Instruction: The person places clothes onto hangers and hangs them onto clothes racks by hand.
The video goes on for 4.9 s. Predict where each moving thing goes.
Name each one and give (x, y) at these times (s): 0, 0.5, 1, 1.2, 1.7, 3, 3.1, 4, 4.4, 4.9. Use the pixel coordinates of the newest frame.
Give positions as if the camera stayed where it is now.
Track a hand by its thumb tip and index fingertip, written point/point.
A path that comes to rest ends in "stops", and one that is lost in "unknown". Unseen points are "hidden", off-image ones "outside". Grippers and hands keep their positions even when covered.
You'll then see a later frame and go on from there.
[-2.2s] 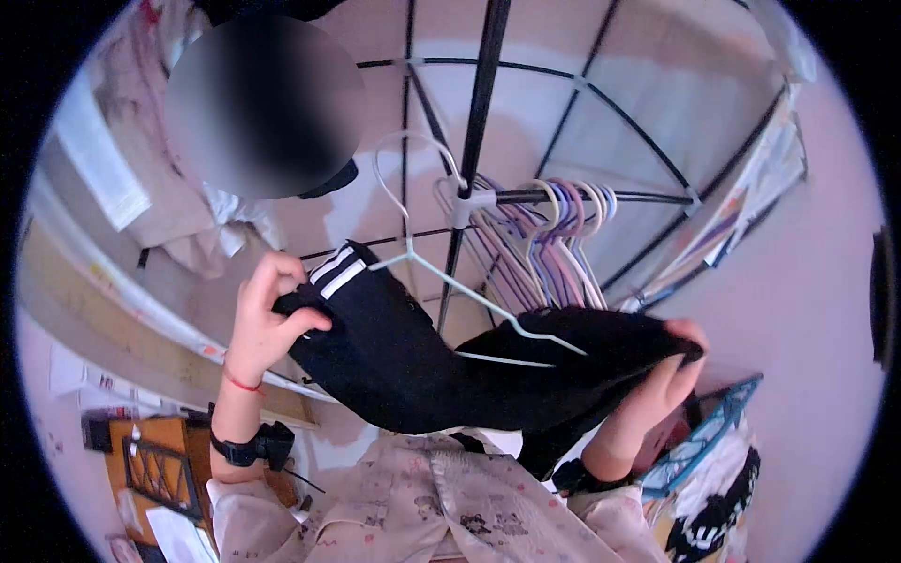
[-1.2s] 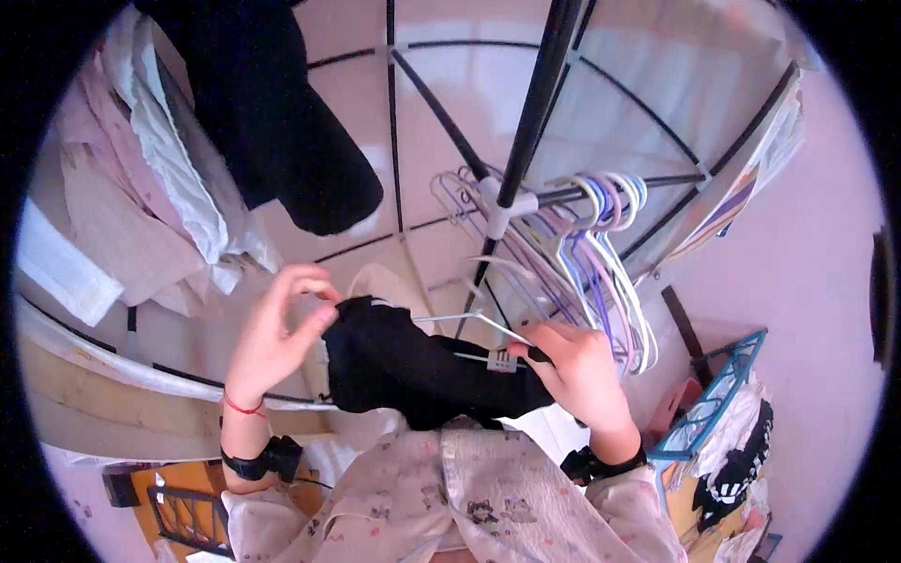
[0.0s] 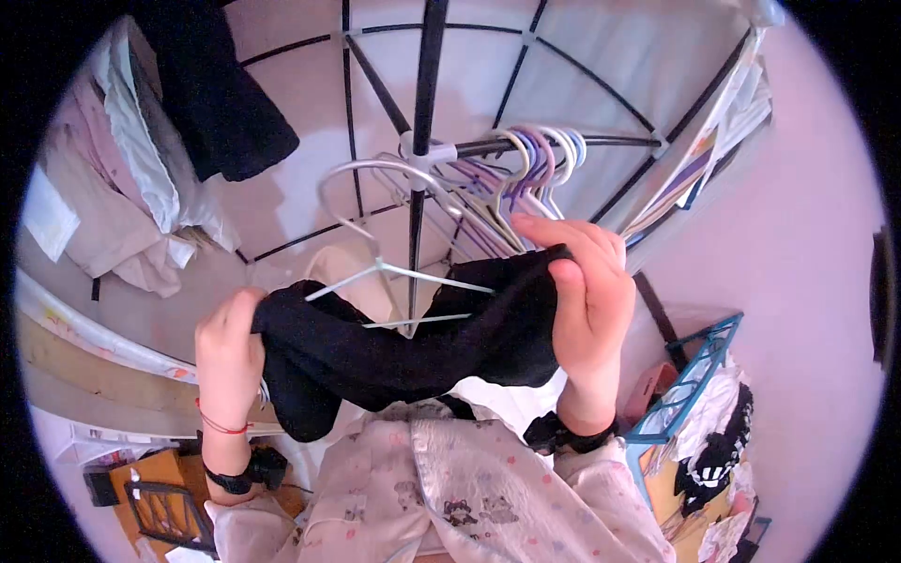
black garment with white side stripes: (408, 352) (363, 354) (320, 381) (322, 384) (323, 229) (284, 88) (287, 54) (265, 56) (276, 41) (276, 41)
mint green hanger: (394, 286) (306, 264) (239, 329) (241, 210) (254, 16) hidden hidden hidden hidden hidden
left hand: (241, 324)/(260, 290) (230, 396)/(232, 279) (254, 479)/(255, 426) (247, 338)/(258, 300) (264, 34)/(267, 48) unknown
right hand: (534, 262)/(532, 226) (434, 265)/(437, 240) (364, 237)/(372, 138) (489, 278)/(504, 196) (595, 387)/(597, 357) (561, 410)/(536, 381) (565, 408)/(543, 378) (584, 370)/(577, 338) (499, 428)/(777, 206) (756, 396)/(771, 407)

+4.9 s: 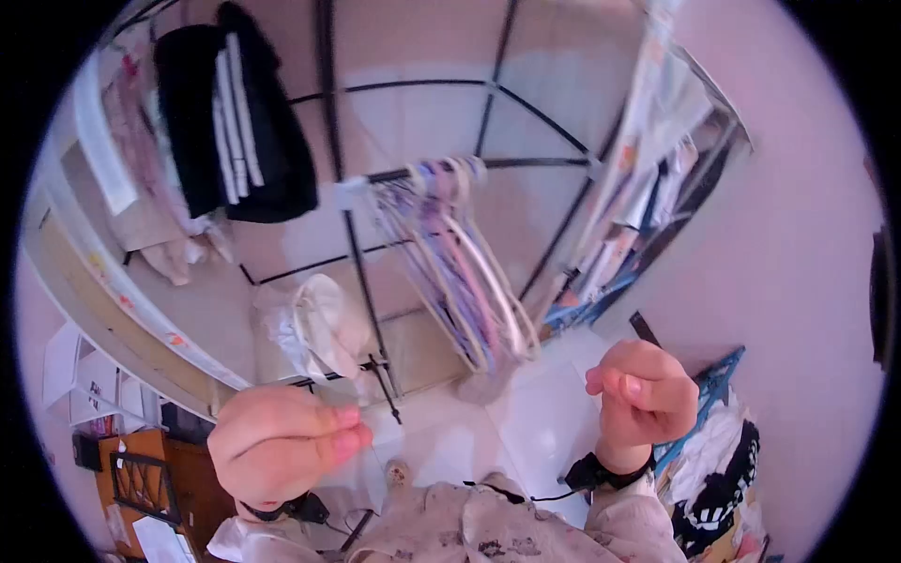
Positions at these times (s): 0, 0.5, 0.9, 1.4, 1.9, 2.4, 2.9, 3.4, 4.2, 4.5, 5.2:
light blue hanger: hidden hidden hidden hidden hidden (659, 480) (659, 480) (653, 483) (716, 480) (750, 464) (767, 433)
left hand: (354, 439)/(340, 436) (707, 380)/(722, 369) (735, 265)/(741, 263) (761, 289)/(764, 286) (785, 332)/(787, 333) (785, 355)/(785, 359) (772, 379)/(772, 382) (760, 389)/(759, 392) (769, 394)/(769, 399) (774, 398)/(774, 403) (767, 410)/(767, 413)
right hand: (605, 366)/(629, 379) (773, 376)/(781, 373) (767, 301)/(774, 292) (780, 343)/(784, 340) (781, 381)/(784, 386) (760, 400)/(757, 411) (696, 448)/(689, 459) (665, 457)/(656, 470) (723, 457)/(722, 459) (757, 443)/(756, 445) (773, 428)/(773, 432)

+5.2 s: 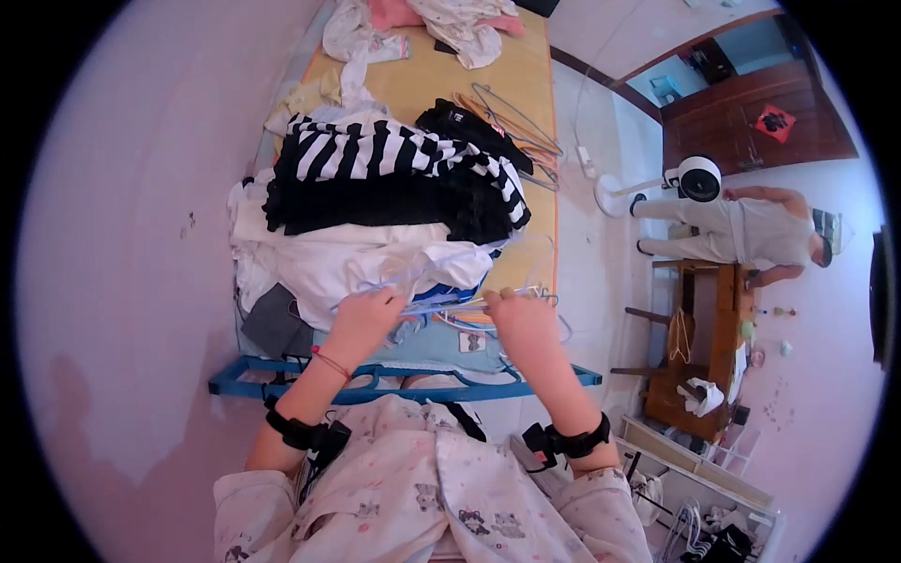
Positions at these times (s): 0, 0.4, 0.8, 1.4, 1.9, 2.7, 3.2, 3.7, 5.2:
light blue hanger: (450, 279) (353, 213) (310, 183) (338, 231) (373, 175) (704, 135) (722, 286) (649, 308) (614, 340)
black and white striped top: (394, 152) (394, 152) (394, 152) (411, 154) (441, 235) (455, 291) (450, 308) (403, 300) (460, 332)
left hand: (394, 325)/(387, 310) (269, 284)/(264, 292) (264, 267)/(265, 282) (267, 312)/(265, 327) (327, 298)/(328, 303) (489, 415)/(493, 388) (396, 325)/(436, 323) (465, 276)/(471, 256) (568, 414)/(581, 366)
right hand: (493, 312)/(483, 290) (478, 213)/(476, 188) (501, 204)/(511, 192) (513, 199)/(511, 190) (479, 304)/(486, 295) (667, 240)/(647, 276) (686, 249)/(652, 246) (582, 380)/(561, 369) (640, 355)/(640, 276)

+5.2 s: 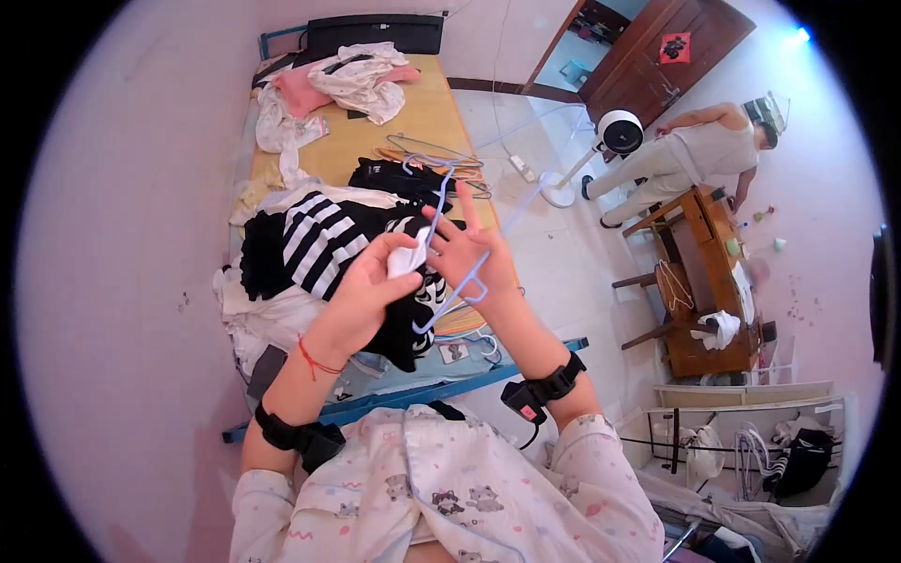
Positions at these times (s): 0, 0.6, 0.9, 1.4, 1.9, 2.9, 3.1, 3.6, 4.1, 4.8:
light blue hanger: (472, 232) (469, 152) (445, 219) (481, 249) (463, 243) (484, 277) (506, 266) (487, 280) (470, 280) (487, 283)
black and white striped top: (359, 274) (387, 281) (373, 284) (362, 289) (328, 289) (379, 269) (391, 264) (357, 297) (347, 297) (349, 289)
left hand: (424, 281)/(420, 242) (405, 264)/(412, 262) (317, 227)/(333, 215) (313, 253)/(322, 230) (287, 246)/(304, 237) (305, 245)/(331, 227) (355, 221)/(367, 217) (332, 257)/(325, 246) (312, 274)/(295, 275) (248, 250)/(267, 235)
right hand: (482, 224)/(466, 177) (439, 281)/(438, 216) (495, 300)/(522, 245) (516, 306)/(533, 264) (520, 300)/(533, 261) (518, 308)/(525, 279) (523, 306)/(552, 271) (519, 303)/(552, 284) (512, 304)/(527, 275) (525, 311)/(549, 279)

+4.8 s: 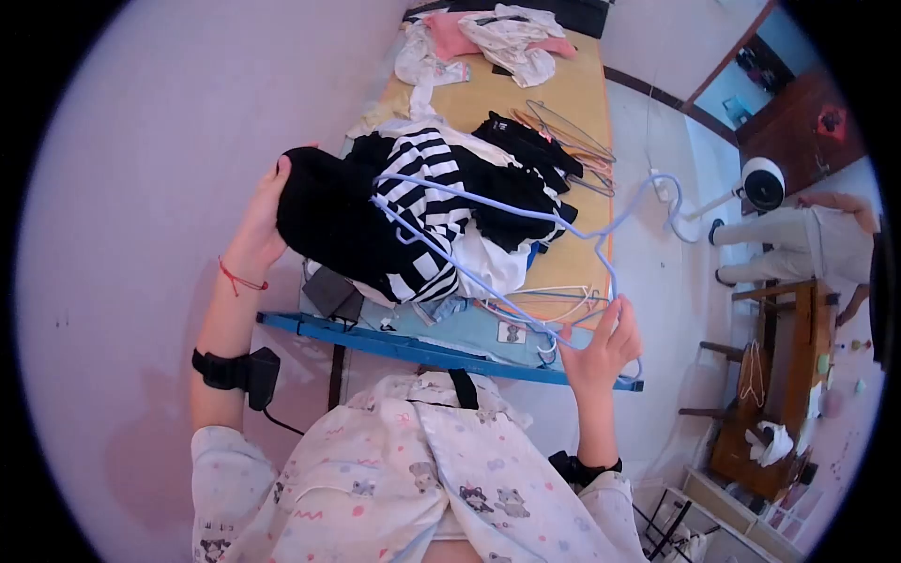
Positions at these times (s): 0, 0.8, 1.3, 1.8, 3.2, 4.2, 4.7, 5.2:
light blue hanger: (542, 267) (495, 266) (560, 242) (513, 60) (428, 200) (450, 83) (410, 134) (407, 156)
black and white striped top: (380, 218) (379, 224) (383, 200) (330, 186) (423, 257) (392, 180) (420, 209) (396, 221)
left hand: (283, 153)/(314, 144) (297, 154)/(329, 142) (332, 151)/(318, 92) (265, 118)/(269, 117) (297, 203)/(314, 197) (315, 112)/(308, 92) (291, 147)/(286, 134) (295, 173)/(294, 165)
right hand: (575, 318)/(612, 292) (546, 313)/(554, 292) (573, 272)/(613, 258) (457, 258)/(466, 208) (612, 230)/(601, 203) (622, 192)/(594, 225) (647, 267)/(704, 231) (537, 195)/(538, 163)

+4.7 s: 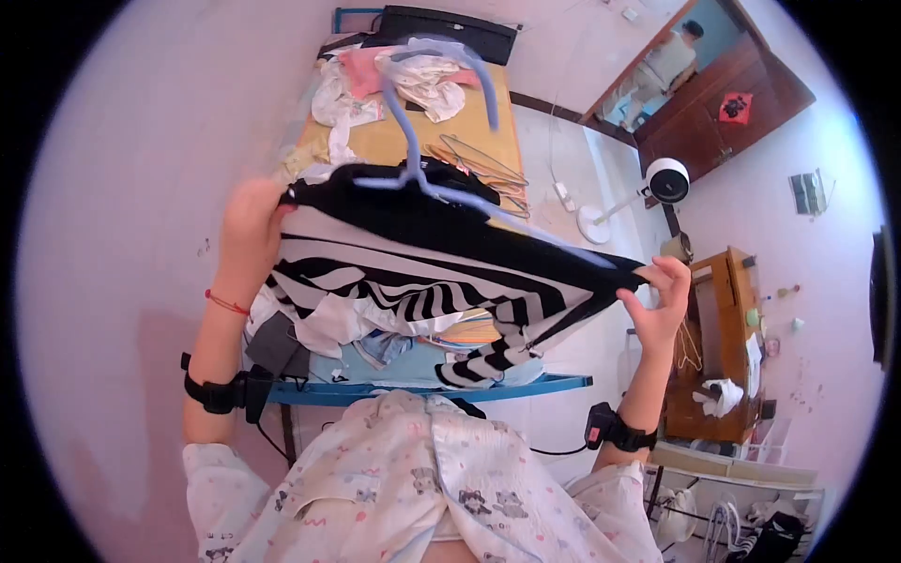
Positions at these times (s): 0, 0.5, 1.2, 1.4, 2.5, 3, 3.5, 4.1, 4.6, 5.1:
light blue hanger: (429, 197) (440, 221) (445, 185) (490, 94) hidden (562, 84) (492, 131) (589, 104) (622, 65) (719, 288)
black and white striped top: (443, 267) (433, 280) (430, 271) (425, 232) (598, 114) (477, 216) (461, 272) (497, 251) (508, 206) (641, 336)
left hand: (284, 203)/(281, 188) (299, 232)/(293, 223) (272, 231)/(276, 220) (228, 163)/(238, 154) (289, 153)/(301, 116) (290, 181)/(256, 90) (248, 190)/(256, 187) (100, 156)/(140, 148) (285, 121)/(275, 115) (536, 204)/(544, 194)
right hand: (614, 289)/(653, 256) (553, 252)/(562, 231) (578, 207)/(572, 189) (621, 163)/(616, 144) unknown

